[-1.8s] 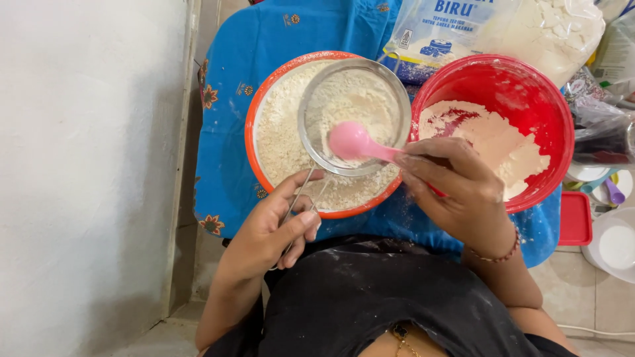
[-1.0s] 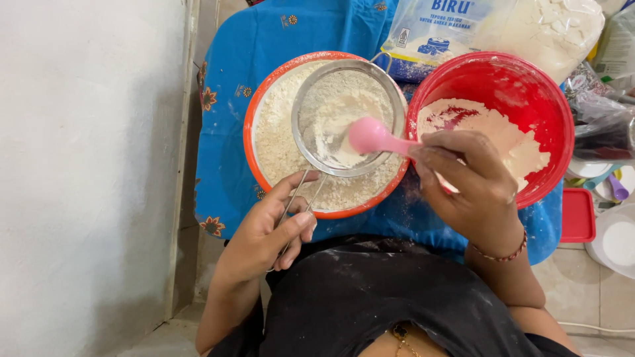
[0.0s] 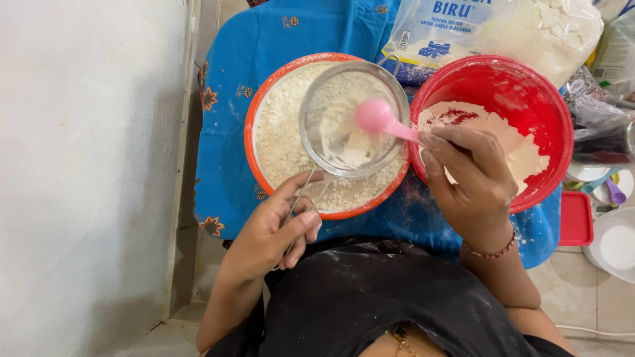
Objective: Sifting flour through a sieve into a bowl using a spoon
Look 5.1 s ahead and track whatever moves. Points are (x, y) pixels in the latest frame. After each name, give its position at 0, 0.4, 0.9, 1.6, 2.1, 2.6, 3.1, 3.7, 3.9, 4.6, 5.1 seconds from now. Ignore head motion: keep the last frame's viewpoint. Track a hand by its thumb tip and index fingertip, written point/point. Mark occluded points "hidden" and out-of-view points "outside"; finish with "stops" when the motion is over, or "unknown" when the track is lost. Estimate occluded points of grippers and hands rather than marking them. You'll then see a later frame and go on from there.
metal mesh sieve: (354, 118) (345, 111) (362, 120) (353, 118) (366, 126) (364, 124) (360, 123) (369, 124) (358, 118) (364, 121) (367, 123)
pink plastic spoon: (388, 123) (380, 136) (389, 123) (408, 135) (386, 148) (382, 149) (398, 148) (388, 134) (400, 135) (396, 126) (378, 154)
right hand: (427, 150)/(426, 137) (422, 160)/(424, 148) (429, 144)/(429, 133) (451, 153)/(453, 144) (423, 159)/(424, 147) (424, 163)/(423, 150) (440, 157)/(439, 145) (429, 158)/(427, 146) (442, 154)/(442, 141) (432, 149)/(441, 140) (421, 170)/(423, 162)

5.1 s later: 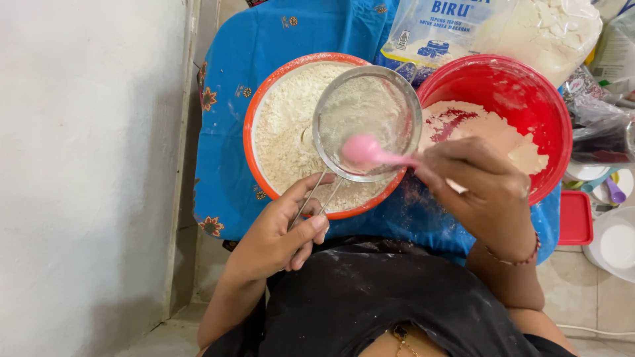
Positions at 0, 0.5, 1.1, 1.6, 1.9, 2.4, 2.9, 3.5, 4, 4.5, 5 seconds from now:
metal mesh sieve: (367, 124) (370, 127) (371, 124) (351, 110) (352, 111) (357, 115) (374, 124) (371, 124) (371, 125) (375, 127) (371, 123)
pink plastic spoon: (379, 155) (405, 128) (414, 128) (484, 120) (441, 153) (457, 141) (466, 106) (396, 121) (400, 124) (385, 142) (410, 131)
left hand: (320, 219)/(332, 177) (320, 219)/(334, 180) (321, 218)/(335, 178) (307, 213)/(319, 169) (307, 212)/(319, 170) (310, 213)/(323, 171) (324, 217)/(337, 178) stops
right hand: (422, 170)/(424, 162) (441, 145)/(452, 136) (457, 149)/(469, 137) (507, 128)/(516, 118) (465, 159)/(467, 154) (506, 147)/(495, 137) (509, 138)/(518, 117) (447, 146)/(442, 137) (431, 147)/(436, 132) (428, 158)/(421, 145) (459, 149)/(456, 153)

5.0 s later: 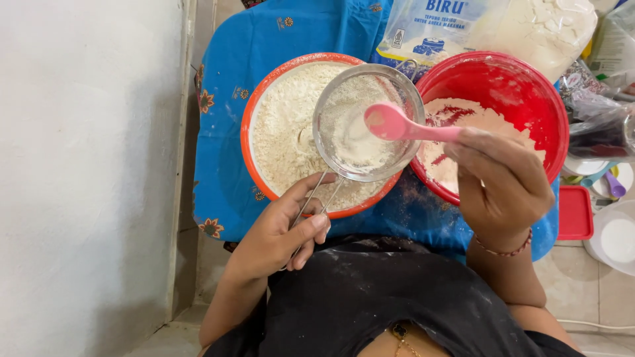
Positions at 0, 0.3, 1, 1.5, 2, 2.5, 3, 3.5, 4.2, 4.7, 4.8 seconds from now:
metal mesh sieve: (368, 122) (371, 123) (364, 120) (361, 118) (354, 112) stops
pink plastic spoon: (408, 129) (396, 129) (381, 152) (414, 121) (512, 118) (438, 145) (488, 113) (476, 147) (441, 157) (466, 119) (448, 118)
left hand: (320, 218)/(333, 175) (322, 218)/(335, 176) (318, 216)/(331, 176) (317, 215)/(329, 174) (312, 212)/(322, 170) stops
right hand: (457, 146)/(454, 150) (433, 156)/(429, 160) (443, 177)/(422, 171) (460, 147)/(460, 150) (547, 135)/(533, 119) (484, 161)/(461, 160) (520, 133)/(499, 124) (531, 164)/(502, 161) (479, 161)/(466, 154) (477, 140)/(481, 116) (464, 145)/(452, 130)

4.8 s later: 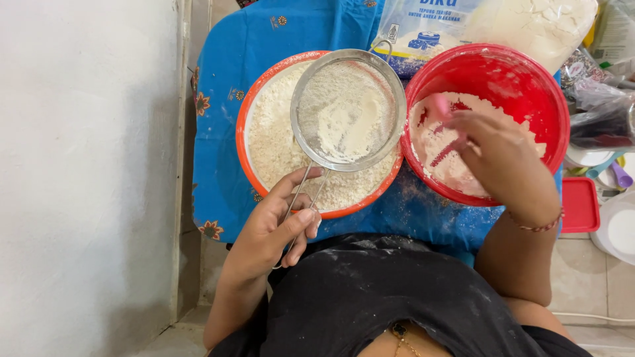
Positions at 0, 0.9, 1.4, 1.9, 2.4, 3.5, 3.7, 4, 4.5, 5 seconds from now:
pink plastic spoon: (444, 113) (473, 128) (420, 109) (386, 119) (361, 135) (371, 134) (376, 118) (398, 112) (389, 125) (372, 149)
right hand: (461, 140)/(448, 125) (548, 132)/(534, 117) (468, 146)/(468, 158) (429, 158)/(429, 164) (417, 166)/(403, 161) (420, 167)/(410, 173) (425, 151)/(409, 157) (443, 150)/(431, 150) (435, 157)/(426, 165) (435, 181)/(418, 167)

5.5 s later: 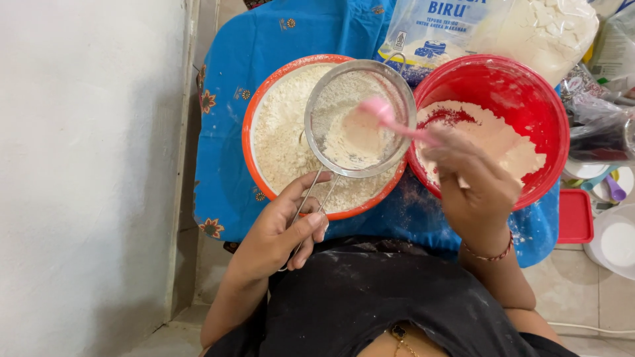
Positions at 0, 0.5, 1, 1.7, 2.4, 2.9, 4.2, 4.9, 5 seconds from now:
pink plastic spoon: (392, 122) (386, 125) (380, 129) (402, 119) (372, 156) (376, 156) (387, 124) (370, 147) (394, 119)
right hand: (439, 156)/(429, 155) (434, 161)/(425, 160) (434, 168)/(421, 164) (444, 156)/(436, 153) (429, 187)/(419, 181) (433, 186)/(424, 180) (435, 163)/(423, 161) (427, 179)/(411, 174) (440, 156)/(429, 153)

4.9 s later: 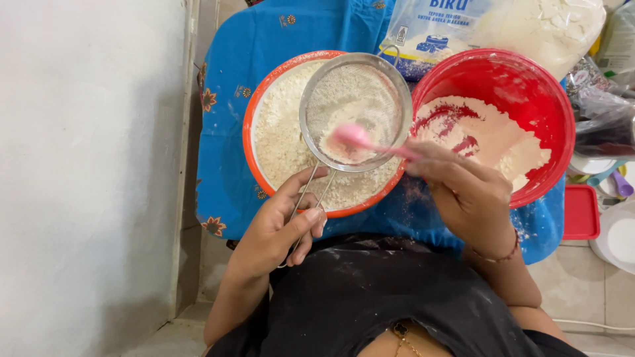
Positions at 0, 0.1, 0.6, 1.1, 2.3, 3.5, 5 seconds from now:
pink plastic spoon: (370, 145) (394, 116) (401, 111) (396, 113) (382, 133) (382, 150) (373, 140)
right hand: (428, 176)/(412, 172) (441, 152)/(429, 150) (444, 150)/(432, 149) (442, 151)/(430, 149) (431, 167)/(423, 164) (446, 173)/(427, 167) (438, 174)/(420, 166)

